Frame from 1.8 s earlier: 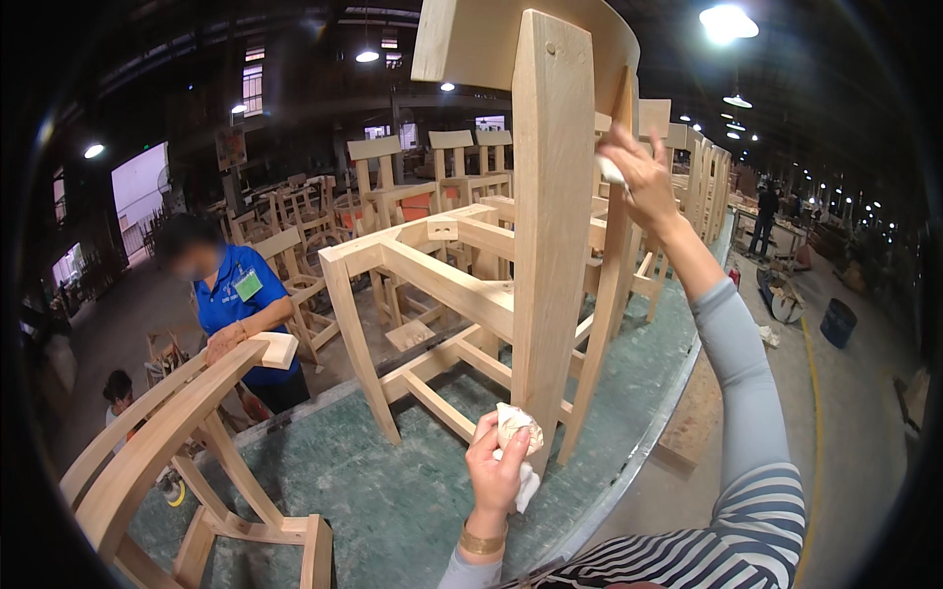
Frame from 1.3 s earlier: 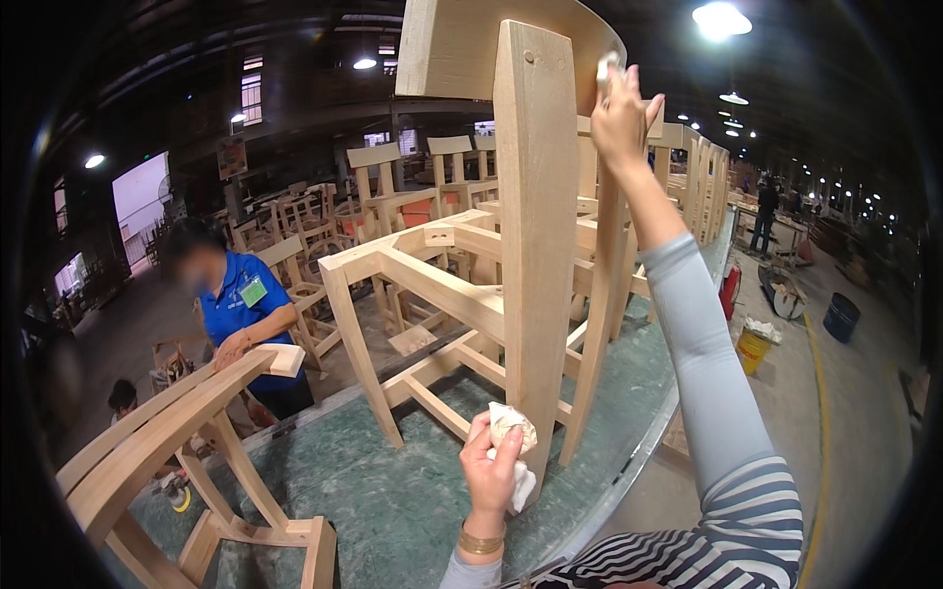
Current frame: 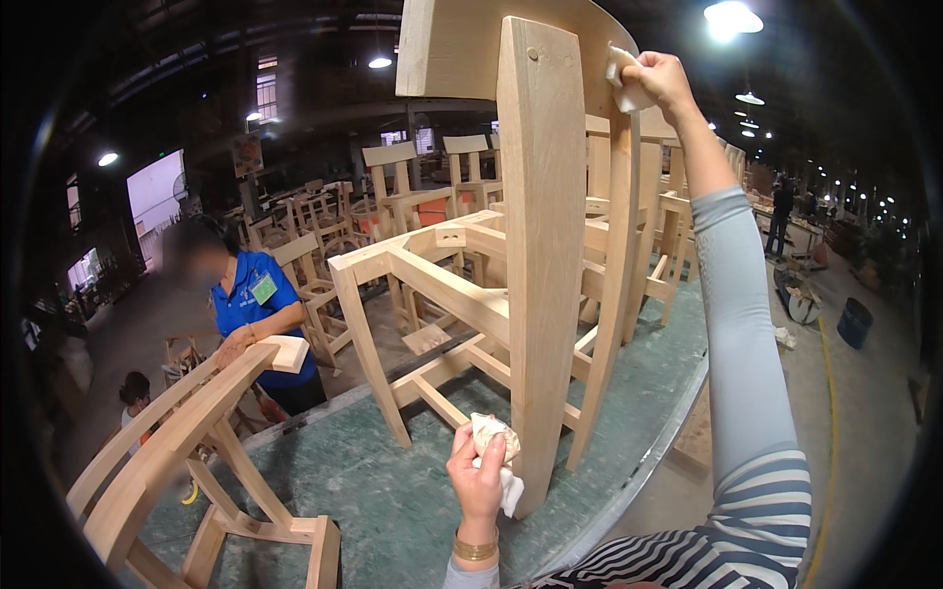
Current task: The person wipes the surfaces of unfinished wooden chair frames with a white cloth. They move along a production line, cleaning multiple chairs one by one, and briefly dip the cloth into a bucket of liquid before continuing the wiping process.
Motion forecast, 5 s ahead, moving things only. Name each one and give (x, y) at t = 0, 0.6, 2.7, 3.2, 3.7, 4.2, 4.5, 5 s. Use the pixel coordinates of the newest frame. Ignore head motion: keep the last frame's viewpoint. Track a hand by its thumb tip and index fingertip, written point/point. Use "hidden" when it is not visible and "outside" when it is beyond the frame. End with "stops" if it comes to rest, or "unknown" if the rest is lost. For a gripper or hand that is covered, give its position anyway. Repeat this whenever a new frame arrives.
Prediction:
folded white cloth: (626, 81) (583, 44) (629, 58) (602, 95) (607, 376) (577, 440) (551, 444) (571, 429)
crumpled stained rag: (494, 439) (466, 432) (465, 459) (515, 473) (612, 436) (592, 458) (593, 437) (610, 403)
small bunched white cloth: (510, 492) (486, 489) (504, 506) (566, 502) (644, 483) (626, 501) (618, 490) (628, 465)
left hand: (499, 438)/(503, 434) (474, 431)/(479, 416) (467, 458)/(473, 454) (519, 472)/(516, 462) (621, 437)/(607, 418) (593, 460)/(589, 458) (579, 459)/(568, 449) (599, 432)/(583, 423)
right hand: (621, 72)/(628, 74) (608, 62)/(600, 44) (635, 63)/(620, 46) (627, 94)/(614, 88) (614, 359)/(606, 353) (602, 424)/(584, 417) (632, 440)/(608, 415) (620, 404)/(603, 387)

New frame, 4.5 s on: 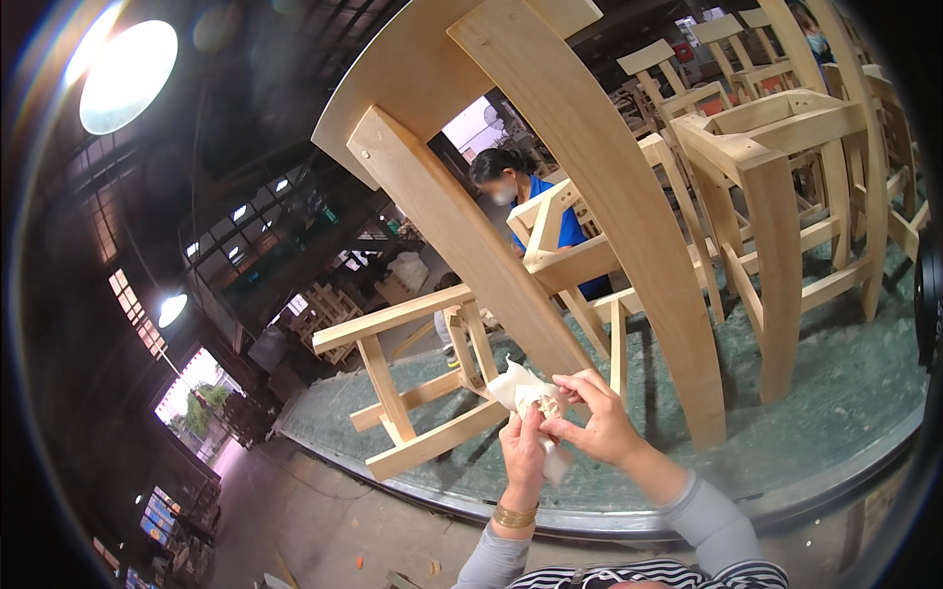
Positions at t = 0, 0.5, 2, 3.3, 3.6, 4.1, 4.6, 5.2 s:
folded white cloth: (511, 386) (535, 386) (517, 480) (466, 502) (468, 500) (460, 401) (420, 345) (348, 121)
crumpled stained rag: (542, 402) (580, 387) (431, 70) (373, 90) (372, 82) (445, 359) (446, 371) (437, 430)
small bunched white cloth: (557, 462) (582, 454) (582, 518) (519, 534) (521, 531) (521, 456) (517, 432) (493, 478)
left hand: (531, 411)/(543, 402) (568, 406)/(577, 392) (531, 492)/(482, 493) (478, 509)/(445, 507) (475, 508)/(443, 507) (462, 415)/(470, 387) (458, 383)/(456, 362) (438, 443)/(438, 424)
right hand: (547, 425)/(556, 394) (596, 396)/(592, 370) (428, 89)/(416, 78) (390, 95)/(376, 94) (380, 93)/(375, 91) (440, 365)/(449, 362) (453, 323)/(431, 313) (367, 105)/(360, 107)

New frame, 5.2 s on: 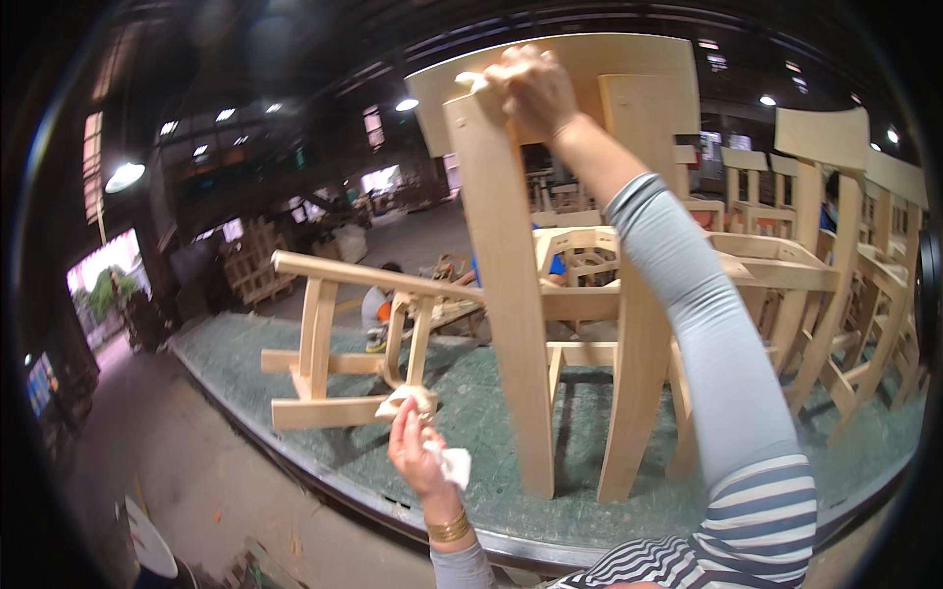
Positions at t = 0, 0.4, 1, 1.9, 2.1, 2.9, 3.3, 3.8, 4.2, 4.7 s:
folded white cloth: (474, 80) (491, 75) (524, 68) (552, 190) (542, 97) (542, 296) (554, 416) (665, 413) (721, 257) (648, 65)
crumpled stained rag: (408, 402) (384, 415) (360, 430) (345, 448) (352, 439) (430, 428) (495, 431) (583, 428) (649, 421) (586, 474)
small bunched white cloth: (452, 465) (428, 476) (412, 485) (399, 500) (406, 492) (472, 492) (587, 488) (682, 475) (680, 480) (626, 522)
left hand: (406, 416)/(408, 397) (384, 428)/(387, 409) (366, 442)/(368, 421) (347, 460)/(348, 440) (356, 453)/(358, 432) (434, 441)/(435, 423) (557, 435)/(568, 436) (659, 427)/(661, 425) (656, 430)/(651, 419) (592, 480)/(588, 468)
right hand: (501, 78)/(493, 76) (513, 93)/(508, 92) (516, 65)/(519, 57) (552, 151)/(552, 150) (535, 88)/(552, 85) (539, 287)/(542, 286) (577, 405)/(561, 401) (691, 414)/(671, 397) (724, 267)/(729, 247) (657, 78)/(649, 70)

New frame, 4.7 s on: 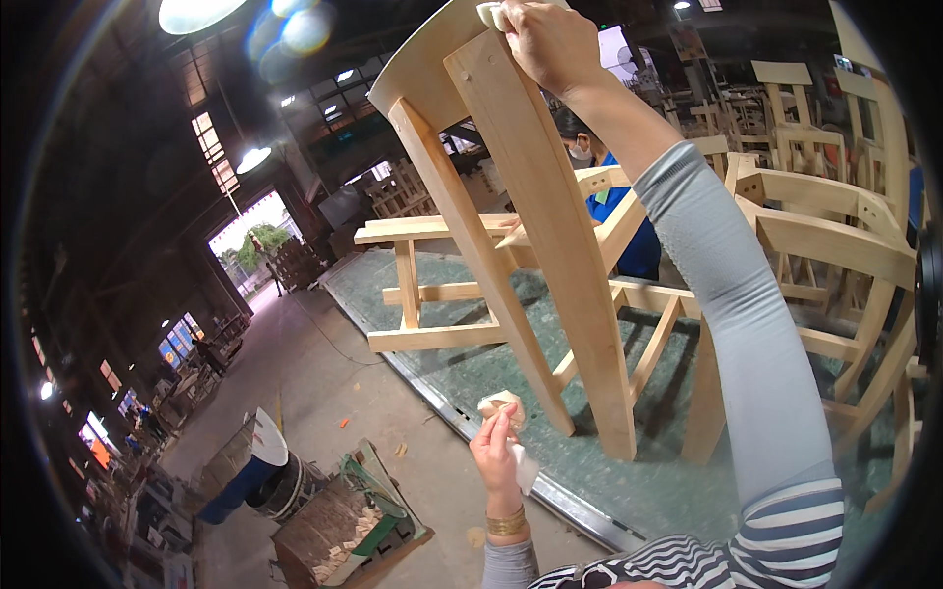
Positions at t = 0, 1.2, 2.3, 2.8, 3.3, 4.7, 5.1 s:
folded white cloth: (494, 16) (548, 25) (516, 45) hidden hidden (510, 452) (482, 363)
crumpled stained rag: (502, 409) (448, 415) (458, 423) (450, 426) (471, 427) (525, 430) (560, 399)
small bunched white cloth: (525, 470) (472, 465) (483, 471) (475, 478) (491, 480) (469, 469) (474, 397)
left hand: (504, 417)/(511, 406) (449, 419)/(460, 411) (455, 427)/(467, 420) (445, 434)/(458, 425) (465, 433)/(479, 425) (502, 448)/(514, 443) (477, 360)/(492, 366)
right hand: (510, 24)/(504, 18) (566, 31)/(541, 14) (510, 17)/(516, 15) unknown

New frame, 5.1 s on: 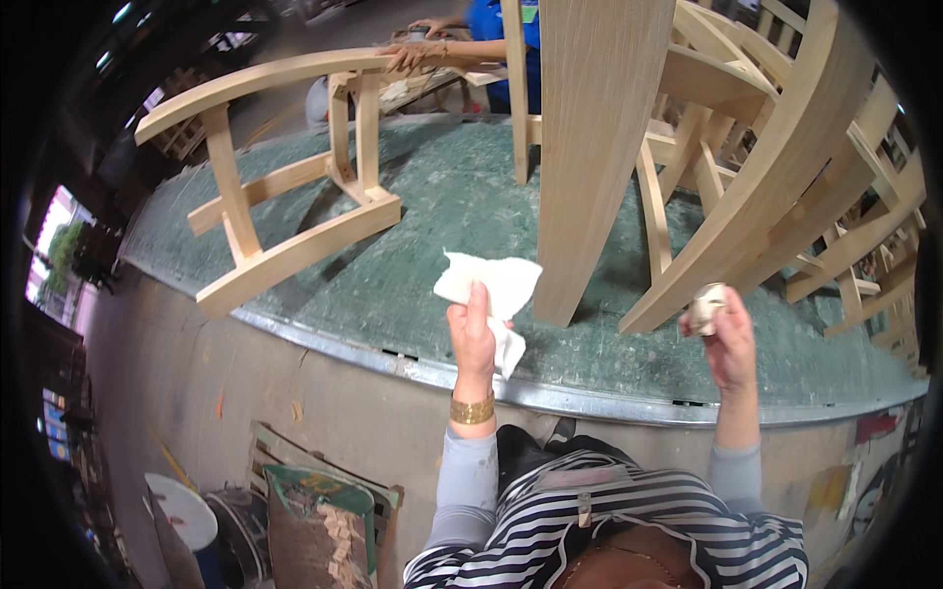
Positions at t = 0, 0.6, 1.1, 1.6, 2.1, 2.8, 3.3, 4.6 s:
folded white cloth: (489, 281) (562, 176) (669, 265) (685, 292) (674, 300) (638, 276) (700, 274) (745, 325)
crumpled stained rag: (707, 308) (793, 403) (898, 372) (903, 339) (908, 406) hidden hidden hidden
small bunched white cloth: (507, 349) (550, 245) (630, 332) (631, 345) (621, 349) (588, 334) (628, 311) (686, 349)
left hand: (480, 281)/(507, 279) (546, 164)/(581, 171) (657, 249)/(684, 264) (677, 273)/(701, 288) (667, 277)/(686, 301) (629, 260)/(647, 281) (686, 258)/(717, 240) (742, 310)/(766, 274)
right hand: (720, 314)/(705, 292) (809, 410)/(795, 385) (897, 408)/(890, 329) (903, 370)/(898, 299) unknown

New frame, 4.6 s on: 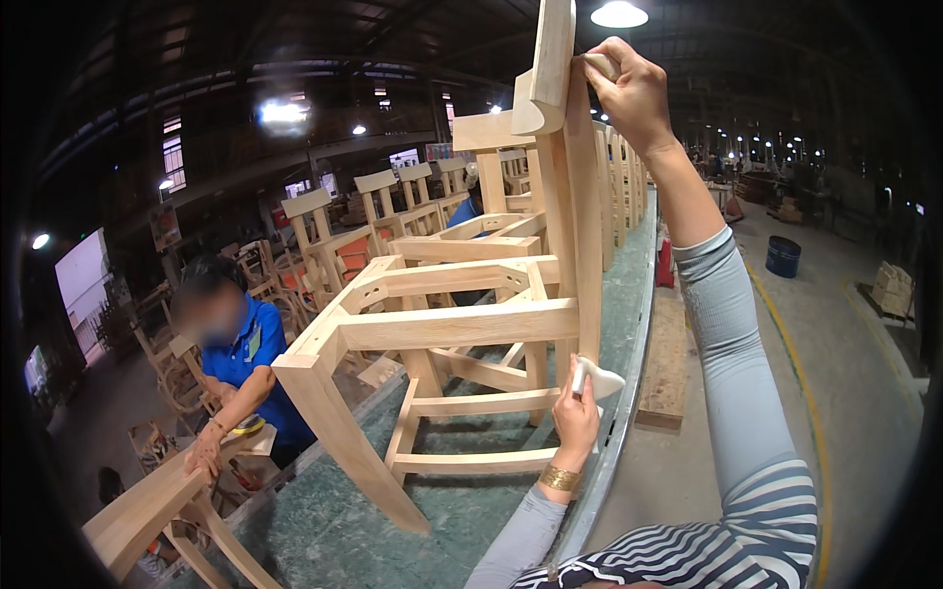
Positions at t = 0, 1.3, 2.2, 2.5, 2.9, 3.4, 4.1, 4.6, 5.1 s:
folded white cloth: (597, 378) (598, 378) (597, 378) (598, 379) (600, 378) (573, 371) (553, 344) (592, 74) (586, 100)
crumpled stained rag: (600, 66) (597, 63) (596, 108) (597, 110) (598, 103) (646, 101) (563, 311) (543, 344) (522, 360)
small bunched white cloth: (597, 420) hidden hidden hidden hidden (576, 430) (582, 411) (566, 428) (549, 442)
left hand: (588, 378)/(575, 356) (590, 377)/(575, 354) (589, 378)/(575, 355) (590, 378)/(575, 355) (591, 377)/(576, 354) (572, 377)/(572, 359) (576, 349)/(576, 332) (563, 366)/(564, 352) (540, 379)/(545, 368)
right hand: (583, 57)/(593, 52) (587, 67)/(596, 60) (585, 97)/(592, 92) (585, 103)/(593, 95) (583, 104)/(590, 96) (664, 104)/(650, 92) (580, 332)/(574, 314) (588, 47)/(597, 48) (584, 76)/(592, 80)

